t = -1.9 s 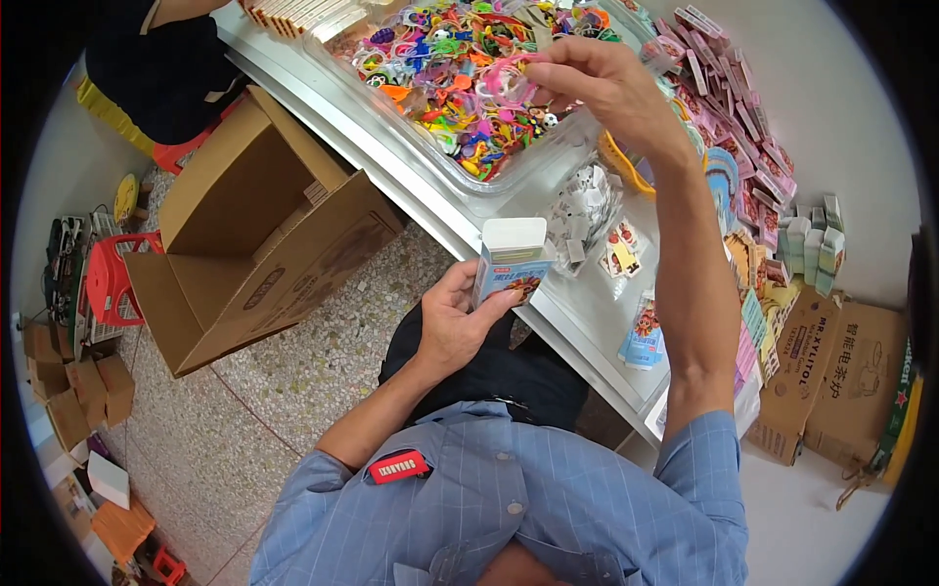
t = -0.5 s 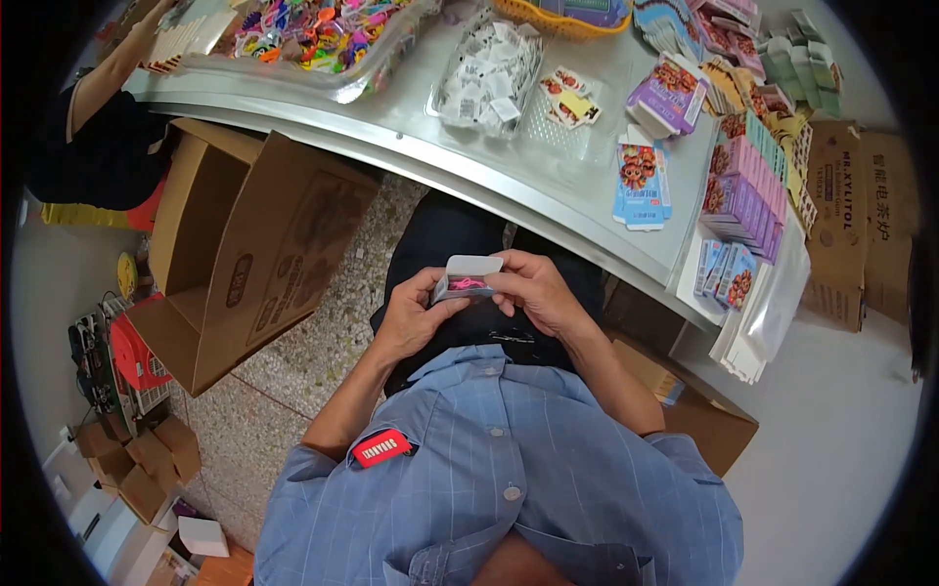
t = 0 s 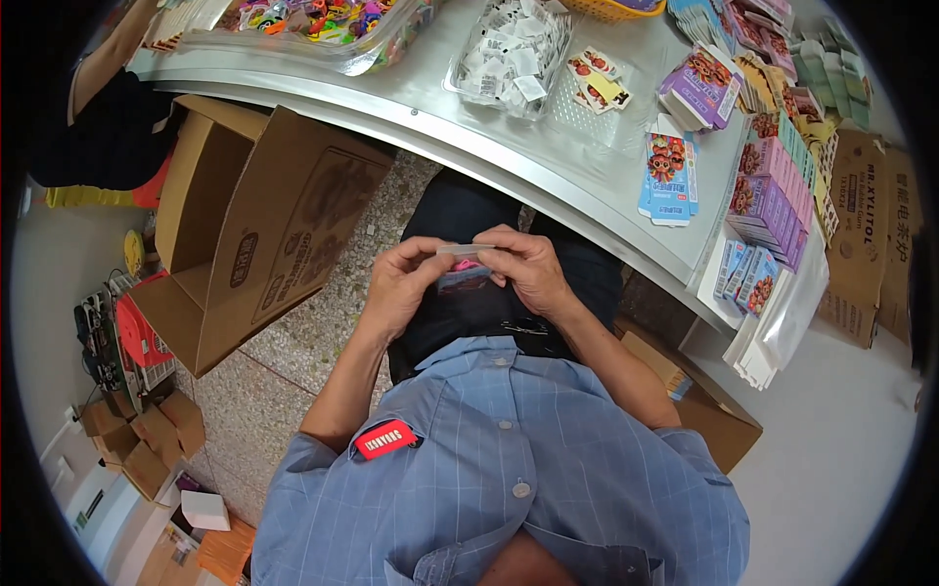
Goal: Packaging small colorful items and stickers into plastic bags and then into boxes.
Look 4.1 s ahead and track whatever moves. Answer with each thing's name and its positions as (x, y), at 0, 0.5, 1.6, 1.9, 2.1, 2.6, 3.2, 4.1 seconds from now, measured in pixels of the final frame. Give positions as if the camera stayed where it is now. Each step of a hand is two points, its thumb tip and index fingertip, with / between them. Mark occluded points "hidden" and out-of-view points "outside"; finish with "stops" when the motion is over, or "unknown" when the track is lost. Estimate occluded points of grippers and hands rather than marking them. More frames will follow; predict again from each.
blue cartoon-printed box: (465, 270) (464, 266) (460, 270) (464, 269) (468, 271) (467, 273) (555, 241) (729, 266)
left hand: (450, 259)/(455, 252) (448, 261)/(450, 244) (450, 280)/(443, 249) (456, 274)/(449, 241) (461, 273)/(453, 239) (463, 276)/(458, 250) (538, 245)/(524, 211) (601, 263)/(602, 243)
right hand: (486, 255)/(475, 244) (479, 249)/(470, 238) (479, 269)/(471, 243) (477, 262)/(466, 239) (478, 255)/(467, 241) (479, 257)/(469, 247) (541, 289)/(590, 240) (662, 199)/(718, 182)

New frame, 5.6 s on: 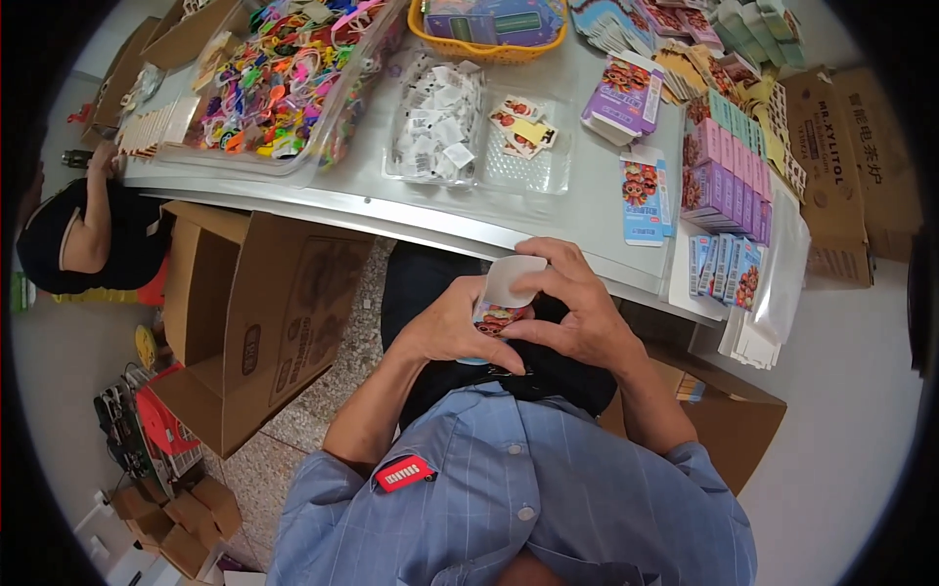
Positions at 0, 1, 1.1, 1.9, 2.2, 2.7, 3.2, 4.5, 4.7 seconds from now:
blue cartoon-printed box: (500, 308) (449, 336) (449, 338) (465, 350) (463, 351) (462, 356) (420, 299) (434, 254) (439, 254)
purple card packet: hidden hidden hidden hidden hidden hidden hidden outside (505, 65)
left hand: (516, 369)/(530, 307) (435, 326)/(414, 303) (439, 327)/(422, 308) (443, 339)/(443, 328) (439, 336)/(440, 324) (442, 353)/(440, 337) (358, 324)/(375, 309) (436, 257)/(426, 237) (440, 260)/(425, 229)
right hand: (515, 332)/(520, 290) (458, 320)/(450, 301) (460, 321)/(453, 304) (470, 325)/(464, 317) (464, 321)/(457, 320) (472, 343)/(460, 333) (453, 335)/(440, 321) outside (526, 17)/(523, 31)

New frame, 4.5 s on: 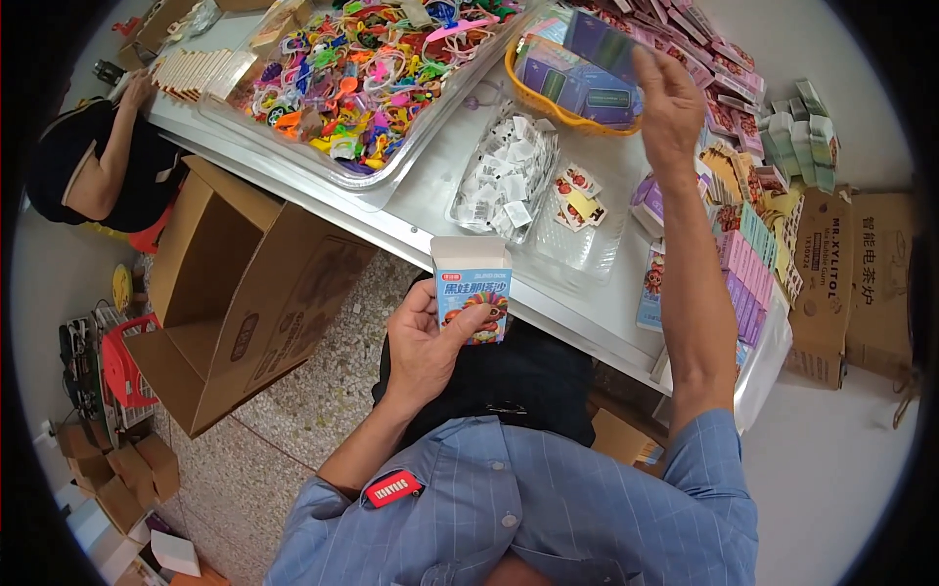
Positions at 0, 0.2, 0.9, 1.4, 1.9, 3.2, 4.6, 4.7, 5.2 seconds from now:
blue cartoon-printed box: (472, 300) (477, 302) (507, 311) (497, 311) (490, 308) (509, 311) (504, 315) (503, 315) (453, 349)
purple card packet: (602, 45) (606, 156) hidden hidden hidden hidden hidden hidden hidden
yellow cartoon sticker: hidden hidden hidden hidden hidden (585, 198) (511, 306) hidden hidden
left hand: (481, 309)/(472, 285) (484, 313)/(473, 277) (509, 339)/(500, 290) (500, 336)/(491, 295) (494, 328)/(484, 292) (510, 334)/(504, 296) (509, 337)/(503, 296) (505, 337)/(499, 297) (451, 365)/(451, 338)
right hand: (643, 57)/(637, 53) (643, 121)/(632, 130) (557, 255)/(543, 218) (524, 194)/(527, 173) (527, 181)/(539, 176) (594, 195)/(590, 177) (552, 315)/(543, 302) (557, 306)/(546, 289) (488, 331)/(469, 330)

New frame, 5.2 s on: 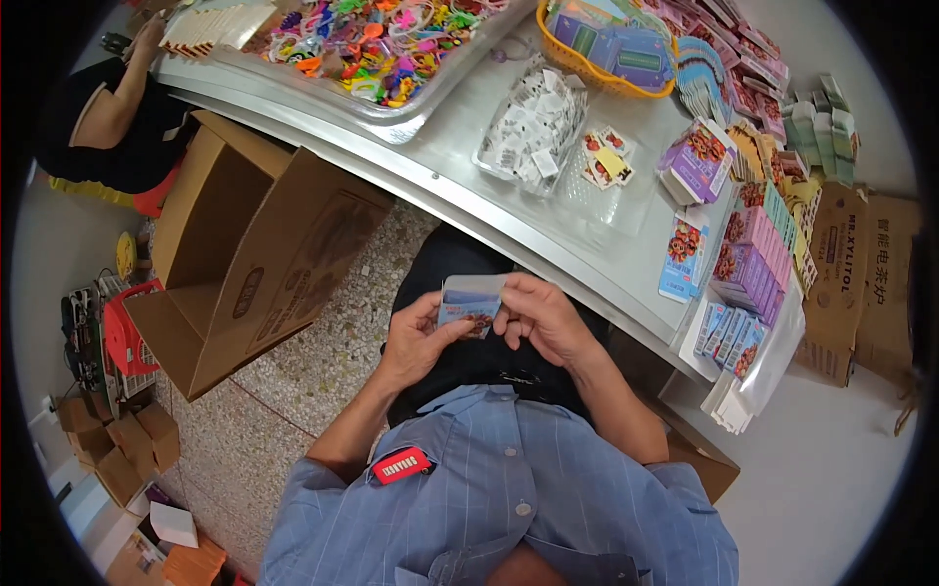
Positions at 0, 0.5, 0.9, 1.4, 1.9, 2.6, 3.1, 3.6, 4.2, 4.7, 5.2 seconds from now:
blue cartoon-printed box: (469, 308) (462, 331) (462, 340) (464, 335) (468, 332) (473, 321) (467, 318) (471, 301) (522, 310) (507, 316) (496, 317)
orange toy with cord: hidden hidden hidden hidden hidden outside outside (491, 21) (564, 283) (513, 311) (493, 306)
left hand: (466, 324)/(467, 296) (458, 347)/(451, 317) (453, 348)/(452, 323) (456, 344)/(456, 315) (455, 347)/(453, 317) (458, 339)/(454, 306) (457, 335)/(452, 303) (465, 318)/(457, 286) (510, 328)/(511, 287) (496, 333)/(497, 299) (490, 335)/(489, 299)
right hand: (507, 290)/(487, 288) (488, 320)/(477, 313) (487, 329)/(477, 320) (505, 187)/(499, 170) (383, 34)/(377, 26) outside outside outside/(502, 6) (544, 323)/(554, 309) (530, 316)/(508, 302) (520, 327)/(497, 306)

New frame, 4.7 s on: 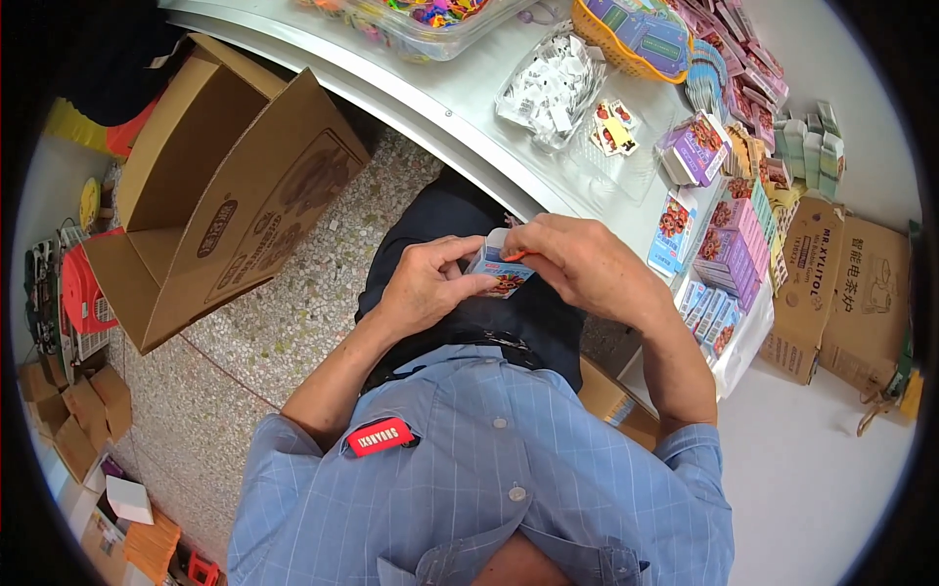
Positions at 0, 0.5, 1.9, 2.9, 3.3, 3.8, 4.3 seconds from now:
blue cartoon-printed box: (500, 267) (486, 268) (480, 272) stops
orange toy with cord: (516, 255) (493, 250) hidden hidden hidden hidden hidden
left hand: (487, 283)/(491, 248) (478, 286)/(480, 248) (467, 291)/(466, 255) (453, 257)/(461, 261) (453, 265)/(459, 264) (463, 248)/(464, 239) (464, 255)/(465, 247)
right hand: (532, 263)/(514, 245) (518, 275)/(499, 249) (518, 269)/(516, 252) (478, 268)/(478, 271) (480, 267)/(471, 264) (502, 251)/(491, 240) (499, 260)/(489, 253)

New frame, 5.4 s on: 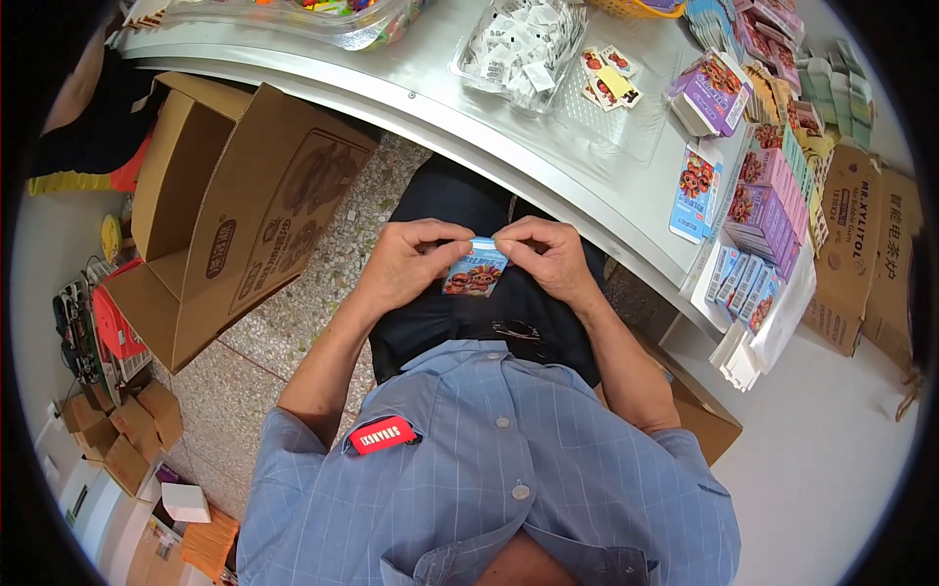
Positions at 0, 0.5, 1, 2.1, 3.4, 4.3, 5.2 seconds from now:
blue cartoon-printed box: (475, 267) (474, 270) (467, 258) (735, 261) (733, 262) (721, 269) (721, 269)
blue cartoon-printed box: (695, 192) (695, 192) (695, 192) (695, 192) (695, 192) (699, 180) (581, 262)
left hand: (461, 250)/(466, 244) (466, 264)/(470, 248) (448, 248)/(452, 239) (754, 330)/(749, 288) (731, 324)/(745, 264) (593, 268)/(589, 255) (602, 260)/(614, 249)
right hand: (505, 249)/(497, 246) (498, 265)/(497, 253) (486, 268)/(493, 229) (771, 309)/(766, 317) (790, 281)/(779, 258) (673, 203)/(712, 172) (582, 307)/(622, 249)

